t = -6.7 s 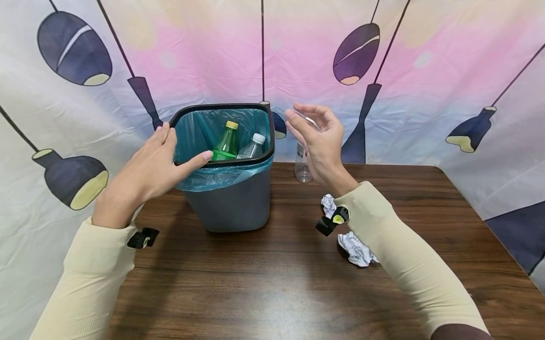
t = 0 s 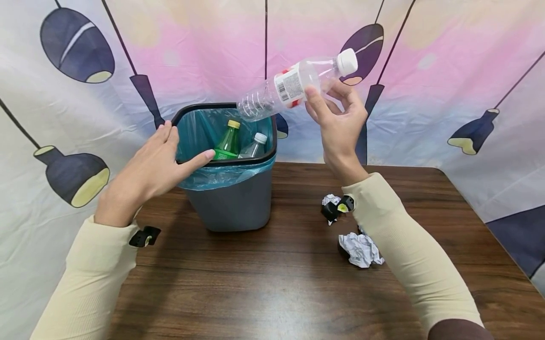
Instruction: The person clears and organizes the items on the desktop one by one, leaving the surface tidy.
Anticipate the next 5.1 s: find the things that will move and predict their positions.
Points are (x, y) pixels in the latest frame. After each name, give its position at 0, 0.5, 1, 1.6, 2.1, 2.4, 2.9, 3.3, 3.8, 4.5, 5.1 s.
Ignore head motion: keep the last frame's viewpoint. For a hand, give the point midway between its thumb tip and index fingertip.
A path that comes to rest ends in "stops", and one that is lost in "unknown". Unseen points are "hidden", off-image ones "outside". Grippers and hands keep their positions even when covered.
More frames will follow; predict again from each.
clear plastic bottle with red and white label: (293, 85) (278, 93) (267, 103) (257, 113) (256, 121) (242, 146) stops
right hand: (310, 85) (296, 92) (284, 100) (274, 106) (272, 106) (275, 105) (280, 104) (296, 104) (321, 114) (348, 137) (356, 162)

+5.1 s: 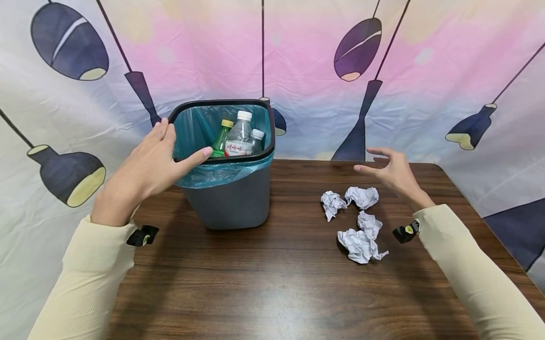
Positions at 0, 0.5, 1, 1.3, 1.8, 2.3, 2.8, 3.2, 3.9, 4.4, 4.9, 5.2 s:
crumpled white paper ball: (362, 197) (362, 197) (362, 197) (361, 196) (361, 196) (362, 193) (363, 182) (359, 170) (347, 146) (333, 128) (316, 110) (301, 102)
right hand: (355, 158) (356, 178) (355, 190) (354, 193) (355, 196) (357, 193) (359, 182) (356, 170) (343, 145) (330, 129) (313, 114) (300, 106)

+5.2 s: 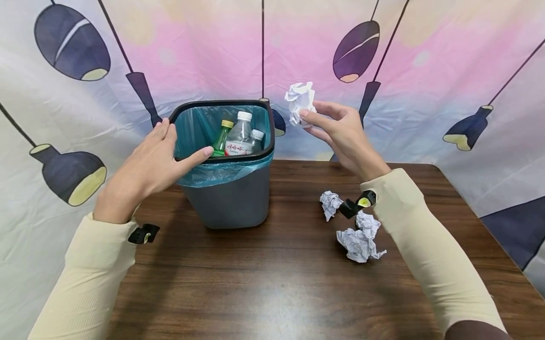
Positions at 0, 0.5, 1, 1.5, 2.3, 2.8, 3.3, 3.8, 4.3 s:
crumpled white paper ball: (301, 103) (275, 94) (252, 96) (225, 149) hidden hidden hidden hidden hidden
right hand: (299, 107) (275, 98) (250, 100) (250, 101) (282, 95) (313, 116) (322, 146) (322, 172) (321, 190)

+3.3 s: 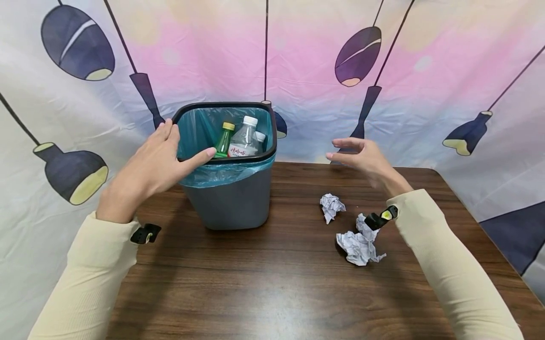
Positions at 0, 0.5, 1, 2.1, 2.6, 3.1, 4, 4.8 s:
crumpled white paper ball: (332, 207) (332, 207) (332, 207) (330, 205) (331, 196) (332, 177) (324, 138) (303, 112)
right hand: (323, 148) (323, 174) (322, 192) (323, 202) (325, 193) (327, 174) (321, 133) (301, 106)

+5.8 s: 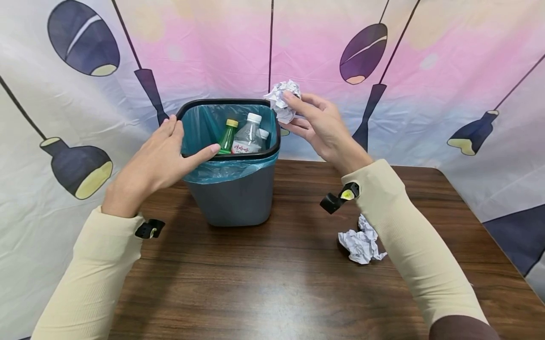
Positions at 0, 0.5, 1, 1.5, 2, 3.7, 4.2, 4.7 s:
crumpled white paper ball: (284, 100) (269, 102) (257, 106) (251, 109) hidden hidden hidden hidden
right hand: (280, 95) (266, 95) (258, 98) (253, 101) (254, 100) (354, 165) (357, 194) (357, 217)

